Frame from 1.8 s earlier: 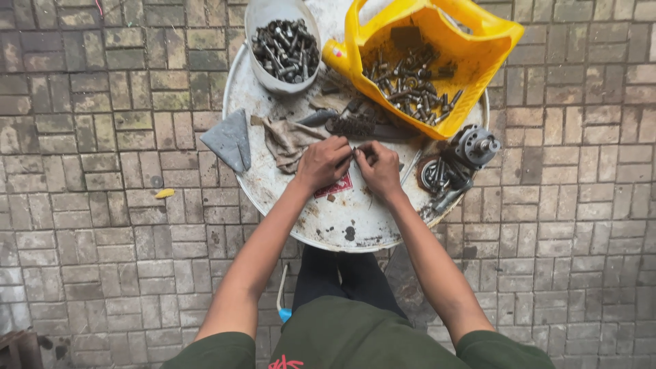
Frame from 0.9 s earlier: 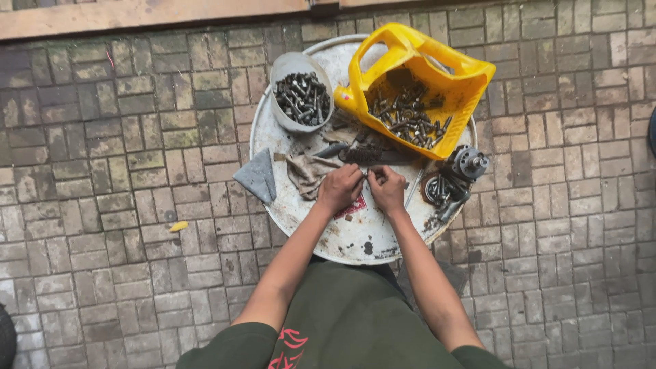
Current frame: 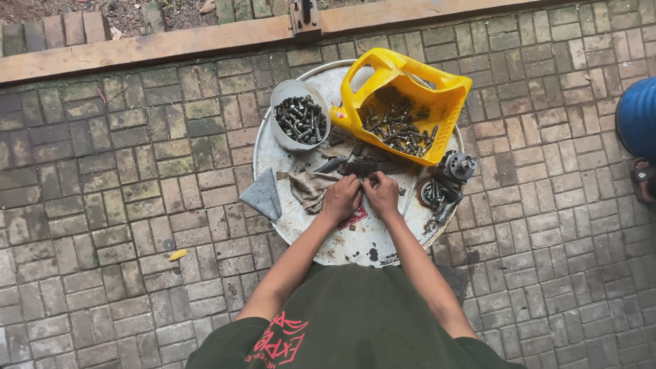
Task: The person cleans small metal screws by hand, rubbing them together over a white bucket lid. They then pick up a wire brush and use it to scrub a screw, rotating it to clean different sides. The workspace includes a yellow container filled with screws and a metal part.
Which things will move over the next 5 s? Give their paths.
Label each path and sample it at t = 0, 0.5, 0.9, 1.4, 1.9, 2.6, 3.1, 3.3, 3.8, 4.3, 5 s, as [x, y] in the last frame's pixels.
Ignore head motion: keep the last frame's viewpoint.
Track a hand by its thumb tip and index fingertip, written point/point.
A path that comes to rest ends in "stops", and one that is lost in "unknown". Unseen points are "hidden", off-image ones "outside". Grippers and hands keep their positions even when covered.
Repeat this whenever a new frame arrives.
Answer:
long dark metal bolt: [362, 181] [355, 180] [346, 184] [356, 180] [358, 189] [362, 196] [361, 197] [360, 198] [340, 193] [360, 212] [354, 215]
left hand: [359, 189]/[355, 189] [349, 182]/[353, 178] [343, 184]/[349, 185] [349, 183]/[353, 184] [350, 187]/[357, 190] [355, 194]/[357, 199] [356, 194]/[360, 199] [357, 199]/[362, 203] [348, 192]/[354, 195] [357, 208]/[359, 212] [350, 213]/[352, 217]
right hand: [366, 180]/[368, 180] [364, 179]/[364, 177] [355, 182]/[353, 179] [367, 175]/[365, 172] [370, 186]/[366, 184] [375, 196]/[373, 195] [371, 198]/[369, 197] [368, 198]/[368, 196] [373, 201]/[368, 199] [371, 207]/[370, 206] [378, 211]/[377, 212]

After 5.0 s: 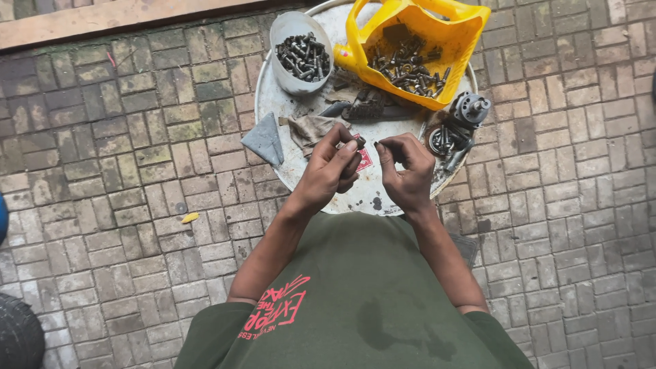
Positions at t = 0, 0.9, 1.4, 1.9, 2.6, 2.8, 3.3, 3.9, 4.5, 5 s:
long dark metal bolt: [355, 145] [306, 143] [311, 141] [312, 146] [313, 154] [314, 157] [307, 165] [329, 152] [343, 159] [344, 159]
dirty beige rag: [311, 132] [322, 128] [321, 126] [329, 153] [329, 167] [320, 145] [308, 135] [315, 129] stops
left hand: [351, 141]/[353, 147] [306, 134]/[308, 130] [312, 143]/[310, 137] [320, 154]/[320, 154] [319, 163]/[321, 162] [317, 164]/[320, 158] [300, 151]/[315, 156] [311, 154]/[325, 147] [318, 158]/[325, 148] [333, 167]/[340, 163]
right hand: [380, 142]/[380, 144] [341, 146]/[341, 139] [328, 139]/[335, 133] [323, 145]/[320, 140] [314, 137]/[313, 146] [320, 124]/[320, 119] [321, 130]/[317, 120] [349, 136]/[343, 134] [361, 170]/[364, 159] [352, 165]/[351, 153]

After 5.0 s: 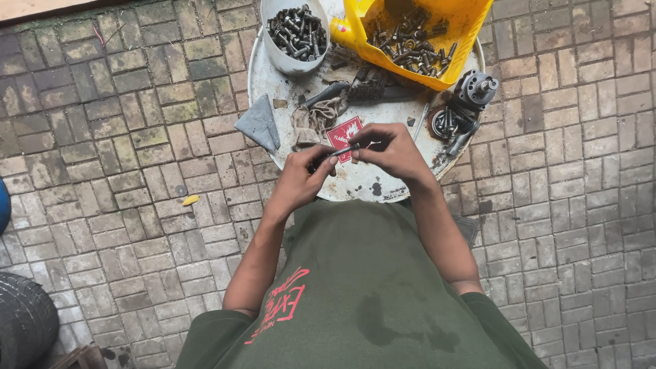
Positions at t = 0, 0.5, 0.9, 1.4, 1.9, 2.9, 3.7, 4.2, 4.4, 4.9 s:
long dark metal bolt: [344, 151] [340, 118] [354, 129] [350, 121] [345, 108] stops
dark sandpaper sheet: [398, 6] [398, 6] outside [380, 87] [371, 130] [369, 155] [369, 130] [392, 22] [395, 20] [402, 14]
small yellow-backed sandpaper strip: hidden hidden hidden hidden hidden hidden [354, 151] [350, 132] [346, 127] [387, 112]
left hand: [333, 159]/[340, 155] [336, 125]/[338, 125] [347, 131]/[345, 126] [364, 111]/[358, 99] [358, 129]/[359, 130] [356, 142]/[352, 150] [355, 164]/[348, 168] [341, 130]/[342, 131] [340, 127]/[341, 127] [324, 115]/[324, 113]
right hand: [353, 156]/[353, 143] [391, 23]/[388, 22] [395, 16]/[393, 12] [375, 105]/[384, 97] [370, 131]/[367, 126] [368, 134]/[368, 152] [368, 105]/[365, 119] [395, 47]/[395, 47] [351, 133]/[349, 124] [391, 118]/[391, 110]

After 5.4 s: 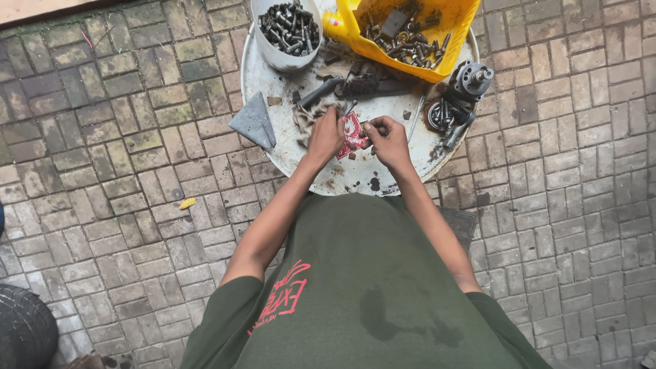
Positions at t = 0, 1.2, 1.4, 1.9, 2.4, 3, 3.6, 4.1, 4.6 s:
long dark metal bolt: [347, 111] [369, 132] [374, 133] [370, 152] [361, 168] [355, 178] [361, 173] [351, 166] [358, 163]
dirty beige rag: [313, 120] [303, 143] stops
small yellow-backed sandpaper strip: [365, 127] [360, 125] [365, 130] [370, 138] [364, 158] [364, 169] [363, 158] [362, 154] [365, 147]
left hand: [345, 117]/[344, 119] [356, 145]/[361, 143] [358, 143]/[367, 146] [363, 146]/[363, 141] [359, 164]/[368, 167] [356, 171]/[354, 174] [359, 161]/[360, 157] [351, 159]/[356, 140] [353, 160]/[367, 156]
right hand: [368, 123]/[367, 126] [372, 131]/[367, 131] [369, 137]/[367, 132] [373, 147]/[373, 141] [367, 164]/[369, 166] [358, 184]/[365, 167] [362, 167]/[366, 162] [363, 159]/[368, 158] [371, 148]/[372, 152]

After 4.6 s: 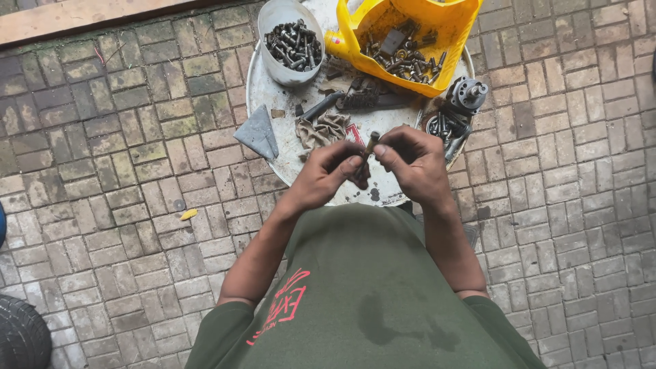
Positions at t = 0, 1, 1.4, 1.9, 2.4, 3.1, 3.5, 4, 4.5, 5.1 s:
long dark metal bolt: [368, 151] [375, 145] [376, 143] [379, 151] stops
small yellow-backed sandpaper strip: [371, 147] [368, 152] [375, 147] [380, 151] [387, 146] [387, 144] [392, 143] stops
left hand: [360, 159]/[373, 155] [354, 149]/[366, 176] [360, 153]/[369, 171] [360, 156]/[369, 179] [367, 164]/[375, 181] [364, 154]/[367, 180] [365, 155]/[363, 181] [366, 159]/[366, 182] [373, 168]/[373, 165] [373, 170]/[371, 168]
right hand: [377, 147]/[378, 151] [374, 155]/[378, 161] [386, 143]/[385, 150] [387, 153]/[390, 157] [395, 147]/[394, 152] [395, 150]/[392, 152] [401, 147]/[395, 149] [401, 148]/[396, 148] [394, 154]/[391, 153] [402, 144]/[396, 144]

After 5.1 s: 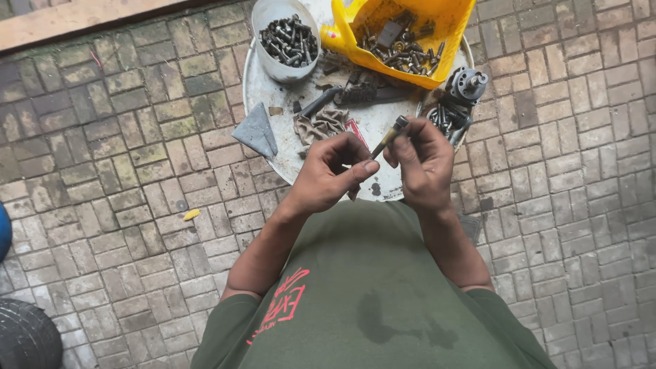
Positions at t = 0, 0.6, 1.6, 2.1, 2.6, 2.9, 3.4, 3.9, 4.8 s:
long dark metal bolt: [382, 145] [387, 146] [388, 152] [390, 153] [388, 155] [390, 153] [392, 155] [409, 151] [408, 157]
small yellow-backed sandpaper strip: [391, 135] [384, 149] [402, 138] [403, 139] [398, 147] [400, 145] [407, 148] [404, 154] [419, 144]
left hand: [372, 164]/[369, 163] [370, 156]/[377, 166] [370, 163]/[380, 173] [374, 163]/[382, 172] [361, 157]/[372, 181] [367, 154]/[374, 184] [368, 152]/[372, 182] [384, 141]/[384, 180] [390, 169]/[394, 187]
right hand: [401, 137]/[395, 138] [387, 159]/[393, 156] [409, 142]/[411, 143] [410, 147]/[409, 146] [405, 155]/[405, 154] [406, 152]/[405, 149] [414, 153]/[415, 150] [411, 159]/[413, 156] [428, 149]/[427, 149]

